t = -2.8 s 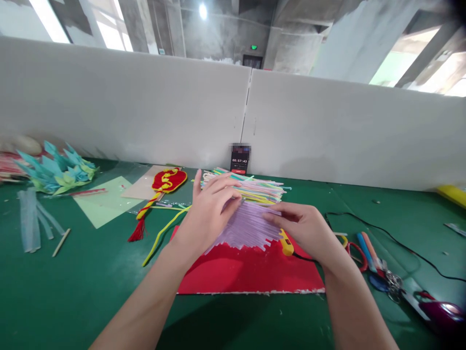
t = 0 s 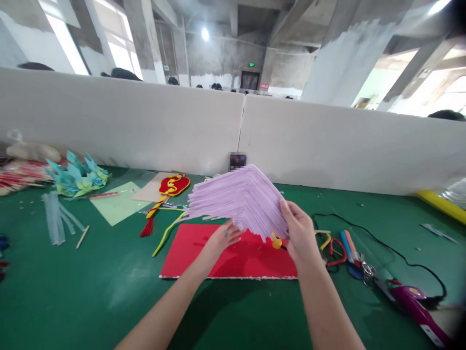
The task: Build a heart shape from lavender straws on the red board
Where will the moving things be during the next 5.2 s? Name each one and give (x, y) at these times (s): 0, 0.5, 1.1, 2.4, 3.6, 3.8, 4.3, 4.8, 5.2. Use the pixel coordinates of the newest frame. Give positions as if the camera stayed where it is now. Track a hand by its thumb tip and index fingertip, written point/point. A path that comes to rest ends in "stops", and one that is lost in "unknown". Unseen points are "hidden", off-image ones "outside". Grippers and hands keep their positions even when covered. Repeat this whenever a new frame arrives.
lavender straw chevron panel: (240, 197) (226, 219) (231, 220) (222, 228) (234, 221) (224, 221) (221, 224) (224, 234) (225, 233)
right hand: (280, 202)/(272, 202) (254, 229)/(250, 228) (255, 229)/(249, 224) (241, 237)/(238, 227) (259, 230)/(255, 222) (259, 230)/(254, 224) (261, 228)/(255, 225) (251, 236)/(249, 240) (257, 230)/(249, 233)

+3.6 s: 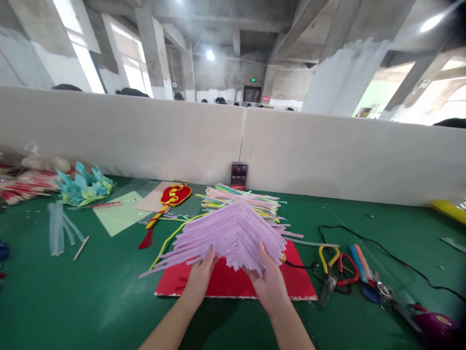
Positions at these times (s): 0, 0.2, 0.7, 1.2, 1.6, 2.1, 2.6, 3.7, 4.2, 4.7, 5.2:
lavender straw chevron panel: (234, 232) (224, 233) (221, 236) (224, 247) stops
right hand: (261, 244)/(256, 234) (261, 243)/(255, 236) (263, 241)/(257, 238) (252, 250)/(251, 254) (259, 243)/(251, 246) (251, 249)/(248, 256) (253, 248)/(251, 253) (251, 250)/(248, 255) (249, 256)/(248, 258) (248, 259)/(247, 260) (251, 253)/(246, 256)

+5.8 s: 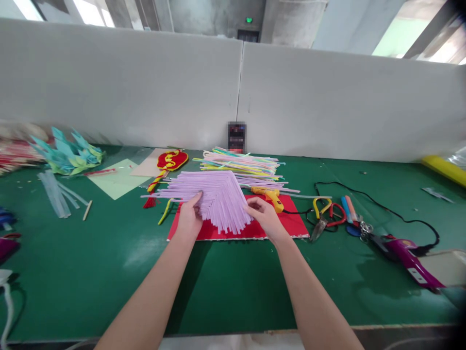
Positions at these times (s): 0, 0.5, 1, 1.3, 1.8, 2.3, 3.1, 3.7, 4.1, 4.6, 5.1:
left hand: (204, 193)/(202, 189) (201, 194)/(199, 190) (203, 194)/(200, 190) (203, 194)/(201, 189) (203, 194)/(201, 189) (207, 193)/(208, 189) (223, 202)/(219, 193) stops
right hand: (244, 208)/(246, 206) (244, 206)/(244, 204) (245, 208)/(245, 206) (245, 208)/(245, 206) (247, 203)/(243, 202) (244, 203)/(244, 203) (251, 200)/(246, 201) (250, 202)/(249, 208) (251, 201)/(248, 205) (248, 204)/(247, 201) (248, 205)/(246, 202)

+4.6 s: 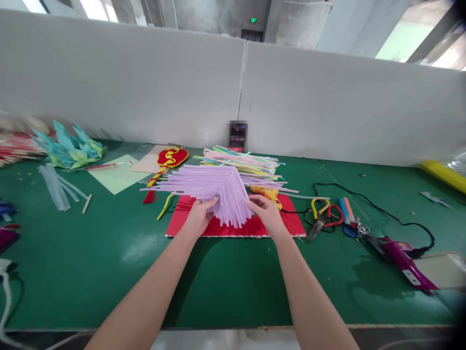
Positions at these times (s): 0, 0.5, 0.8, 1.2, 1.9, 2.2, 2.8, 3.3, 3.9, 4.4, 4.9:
lavender straw chevron panel: (220, 188) (220, 188) (219, 188) (219, 188) (222, 188) (219, 187) (221, 190) (234, 211) (250, 184) (248, 187) (249, 192)
left hand: (221, 198)/(217, 190) (222, 198)/(218, 190) (222, 198)/(218, 190) (221, 198)/(218, 191) (225, 201)/(222, 196) (221, 197)/(218, 192) (221, 198)/(219, 191) (229, 214)/(230, 204) (215, 191)/(224, 191) (221, 196)/(219, 194) (221, 197)/(218, 194)
right hand: (247, 202)/(246, 200) (246, 203)/(245, 200) (246, 203)/(244, 200) (246, 203)/(245, 201) (249, 205)/(248, 203) (248, 200)/(246, 200) (248, 201)/(246, 207) (256, 196)/(248, 196) (256, 195)/(261, 186) (248, 202)/(252, 186) (248, 202)/(252, 185)

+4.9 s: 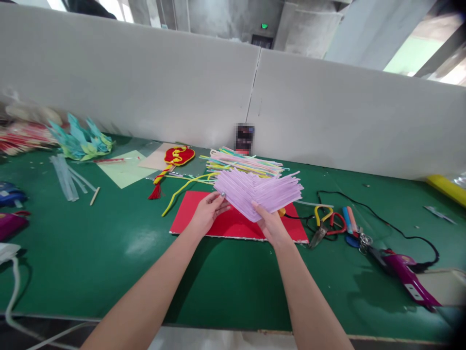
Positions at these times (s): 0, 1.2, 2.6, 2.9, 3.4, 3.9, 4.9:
left hand: (227, 197)/(224, 195) (234, 206)/(234, 199) (233, 204)/(233, 199) (231, 200)/(231, 198) (233, 202)/(233, 199) (238, 206)/(237, 203) (241, 209)/(241, 206)
right hand: (253, 204)/(258, 187) (250, 206)/(254, 190) (246, 211)/(247, 194) (257, 199)/(253, 192) (257, 200)/(258, 190) (256, 199)/(261, 189) (260, 199)/(259, 191)

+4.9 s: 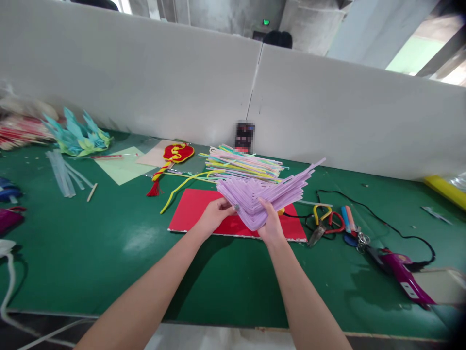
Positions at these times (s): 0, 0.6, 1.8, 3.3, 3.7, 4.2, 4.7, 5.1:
lavender straw chevron panel: (256, 198) (255, 202) (252, 190) (234, 192) (225, 183) (229, 189) (232, 195) (234, 196)
yellow hot glue gun: (280, 211) (280, 211) (280, 211) (280, 211) (272, 195) (291, 191) (304, 202) (308, 204)
left hand: (240, 207)/(240, 204) (242, 211)/(241, 206) (231, 196)/(232, 192) (217, 188)/(214, 183) (205, 186)/(206, 181) (214, 189)/(212, 186) (218, 191)/(216, 187) (222, 194)/(217, 187)
right hand: (259, 197)/(258, 189) (259, 195)/(260, 189) (252, 198)/(250, 193) (261, 194)/(254, 193) (272, 204)/(281, 196) (297, 206)/(297, 194) (299, 204)/(298, 200) (257, 202)/(257, 202)

